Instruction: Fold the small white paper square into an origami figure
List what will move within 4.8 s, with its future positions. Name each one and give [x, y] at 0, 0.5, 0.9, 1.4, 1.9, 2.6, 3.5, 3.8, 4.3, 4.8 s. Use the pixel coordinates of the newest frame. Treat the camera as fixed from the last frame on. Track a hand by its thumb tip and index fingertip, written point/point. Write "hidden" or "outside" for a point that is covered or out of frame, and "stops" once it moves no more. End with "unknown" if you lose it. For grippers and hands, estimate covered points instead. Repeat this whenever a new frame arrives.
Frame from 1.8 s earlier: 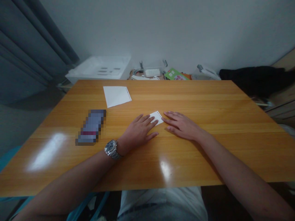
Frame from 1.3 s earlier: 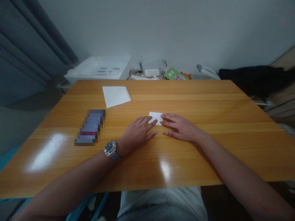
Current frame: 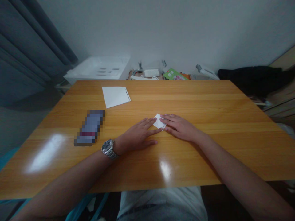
left hand: [156, 142]/[162, 130] [155, 143]/[163, 132] [155, 144]/[160, 129] [157, 142]/[162, 129] [158, 136]/[159, 124] [157, 132]/[159, 125] [157, 132]/[158, 126] [156, 131]/[158, 126] [156, 132]/[158, 126] [155, 130]/[158, 124]
right hand: [165, 129]/[159, 120] [166, 129]/[159, 120] [166, 129]/[159, 120] [167, 127]/[160, 120] [167, 127]/[160, 123] [166, 129]/[165, 130] [167, 129]/[165, 130] [167, 130]/[165, 130] stops

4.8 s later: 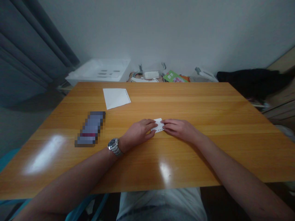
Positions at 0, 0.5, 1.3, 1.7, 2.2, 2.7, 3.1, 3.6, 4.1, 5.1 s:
left hand: [155, 131]/[158, 126] [155, 128]/[157, 125] [155, 124]/[156, 117] [158, 135]/[162, 131] [157, 136]/[162, 131] [158, 135]/[161, 128] [157, 135]/[161, 128] [157, 136]/[161, 130] [157, 135]/[161, 130] [158, 139]/[166, 133]
right hand: [166, 130]/[163, 130] [165, 127]/[162, 124] [166, 122]/[164, 121] [166, 124]/[163, 123] [166, 124]/[163, 122] [169, 126]/[162, 125] [170, 128]/[162, 126] [169, 126]/[165, 126] [169, 127]/[165, 125] [165, 125]/[164, 124]

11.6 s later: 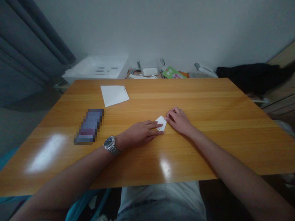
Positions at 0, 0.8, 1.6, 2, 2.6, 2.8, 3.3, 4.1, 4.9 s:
left hand: [155, 136]/[165, 133] [155, 138]/[165, 134] [155, 134]/[159, 123] [157, 131]/[158, 123] [157, 129]/[157, 123] [156, 128]/[156, 123] [156, 126]/[156, 123] [157, 132]/[159, 126] [160, 138]/[162, 126]
right hand: [166, 118]/[167, 118] [165, 119]/[167, 118] [162, 126]/[160, 125] [163, 124]/[159, 123] [162, 127]/[157, 125] [162, 129]/[157, 125] [161, 126]/[157, 125] [164, 122]/[161, 120] [167, 118]/[162, 116]

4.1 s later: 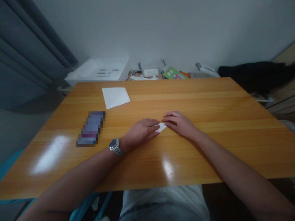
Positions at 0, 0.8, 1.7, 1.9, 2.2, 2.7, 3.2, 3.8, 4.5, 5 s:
small folded white paper: [160, 127] [161, 126] [162, 126] [162, 126] [162, 125] [162, 125] [160, 123] [159, 123] [160, 123] [158, 121]
left hand: [158, 133]/[161, 128] [162, 139]/[163, 127] [163, 141]/[165, 128] [163, 142]/[166, 128] [163, 143]/[166, 129] [163, 144]/[167, 132] [161, 140]/[165, 129] [161, 140]/[165, 128] [161, 141]/[164, 128] [159, 136]/[160, 127]
right hand: [166, 123]/[162, 122] [169, 120]/[164, 118] [168, 121]/[164, 120] [168, 122]/[163, 119] [169, 126]/[163, 120] [170, 128]/[164, 119] [170, 127]/[164, 116] [168, 127]/[162, 118] [167, 123]/[162, 114] [168, 122]/[164, 115]

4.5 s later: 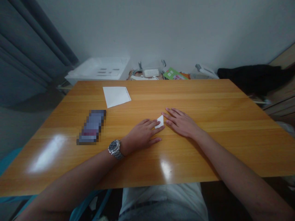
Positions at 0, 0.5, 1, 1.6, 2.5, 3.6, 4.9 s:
left hand: [161, 140]/[164, 128] [159, 136]/[160, 127] [156, 130]/[159, 120] [159, 134]/[161, 125] [158, 127]/[157, 119] [159, 123]/[158, 119] [157, 123]/[160, 118]
right hand: [167, 122]/[162, 113] [168, 121]/[164, 114] [166, 129]/[163, 124] [166, 120]/[164, 118] [161, 124]/[160, 119] [162, 122]/[162, 122] [162, 122]/[161, 122]

